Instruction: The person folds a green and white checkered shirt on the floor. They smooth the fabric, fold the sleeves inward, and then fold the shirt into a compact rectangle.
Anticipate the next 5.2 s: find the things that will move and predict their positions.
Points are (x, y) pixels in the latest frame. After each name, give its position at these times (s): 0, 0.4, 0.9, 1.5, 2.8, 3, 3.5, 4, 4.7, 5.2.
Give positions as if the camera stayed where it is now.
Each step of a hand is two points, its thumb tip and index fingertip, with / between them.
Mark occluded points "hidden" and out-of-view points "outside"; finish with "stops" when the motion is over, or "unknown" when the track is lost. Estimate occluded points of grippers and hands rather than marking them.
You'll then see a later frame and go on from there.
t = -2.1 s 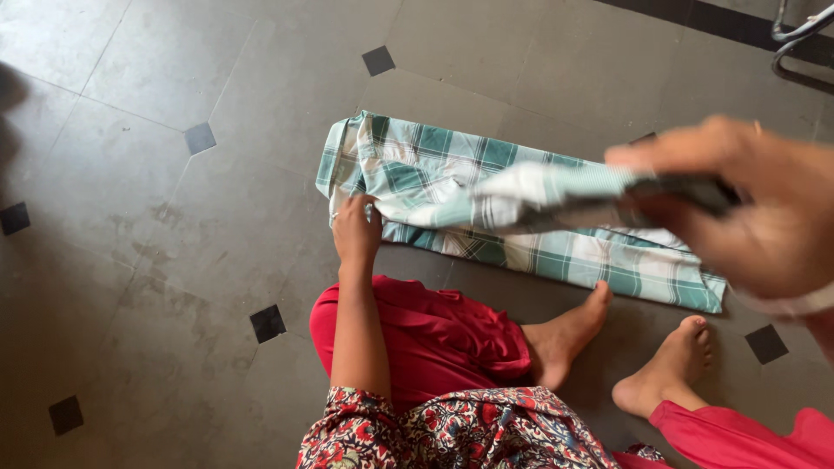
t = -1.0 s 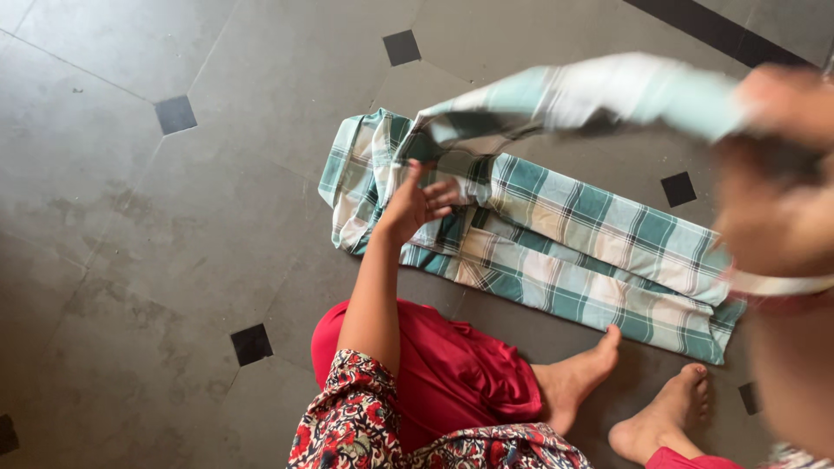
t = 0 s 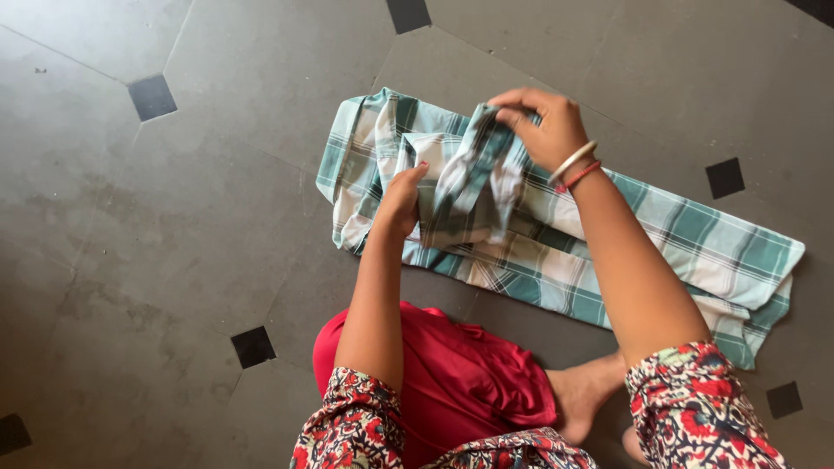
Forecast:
green and white checkered shirt: (545, 234) (542, 227) (541, 219) (531, 217) (540, 225) (546, 223) (543, 225) (550, 223) (559, 236) (562, 235)
left hand: (423, 165)/(431, 171) (423, 157)/(435, 177) (433, 153)/(448, 129) (418, 144)/(399, 128) (433, 164)/(411, 135) (427, 159)/(403, 130) (459, 180)/(449, 145) (458, 177)/(444, 142) (477, 218)/(475, 175) (471, 215)/(470, 172)
right hand: (501, 115)/(497, 103) (485, 175)/(478, 171) (468, 198)/(470, 169) (424, 203)/(421, 173) (431, 206)/(446, 159) (450, 213)/(473, 160) (465, 224)/(486, 175) (682, 283)/(716, 262) (577, 254)/(610, 215) (667, 272)/(713, 249)

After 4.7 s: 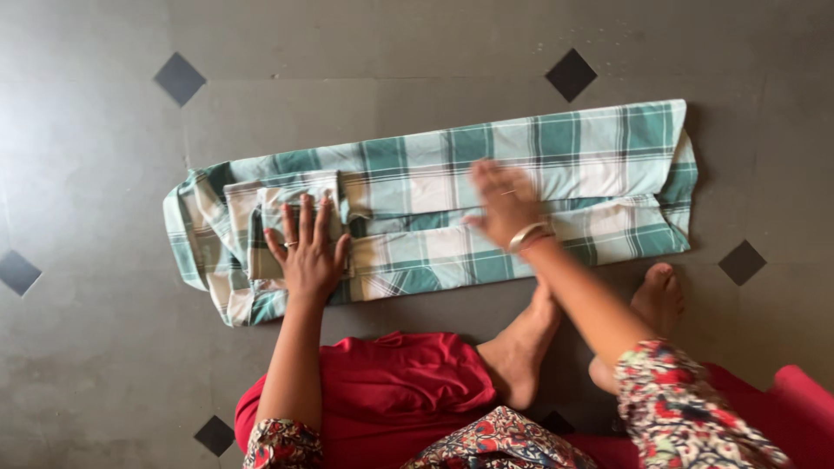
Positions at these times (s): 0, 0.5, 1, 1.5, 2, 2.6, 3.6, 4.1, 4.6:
green and white checkered shirt: (437, 212) (437, 211) (447, 208) (450, 205) (448, 199) (472, 200) (298, 251) (437, 219) (433, 207)
left hand: (347, 236)/(322, 199) (343, 234)/(318, 198) (340, 235)/(317, 200) (345, 231)/(319, 195) (370, 241)/(327, 208) (389, 241)/(337, 208) (195, 348)/(266, 275) (319, 286)/(308, 245) (352, 241)/(331, 204)
right hand: (467, 218)/(481, 165) (562, 193)/(598, 148) (547, 173)/(561, 130) (663, 168)/(690, 149) (640, 172)/(670, 167) (731, 158)/(721, 121) (317, 254)/(311, 220) (603, 141)/(623, 122) (565, 178)/(573, 158)

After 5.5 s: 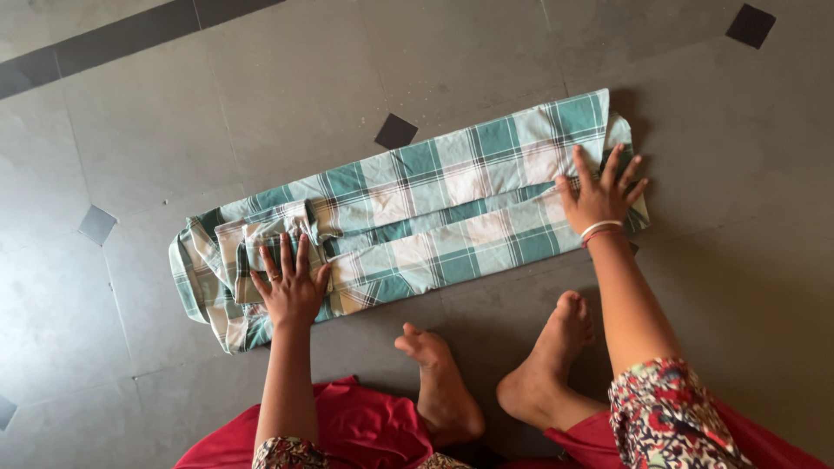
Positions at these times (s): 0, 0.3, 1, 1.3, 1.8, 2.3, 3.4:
left hand: (328, 263)/(301, 232) (328, 262)/(301, 233) (354, 298)/(302, 237) stops
right hand: (561, 176)/(582, 144) (598, 155)/(625, 125) (599, 158)/(628, 127) (485, 176)/(492, 136) (597, 118)/(639, 88) (494, 227)/(507, 185) (544, 208)/(576, 172)

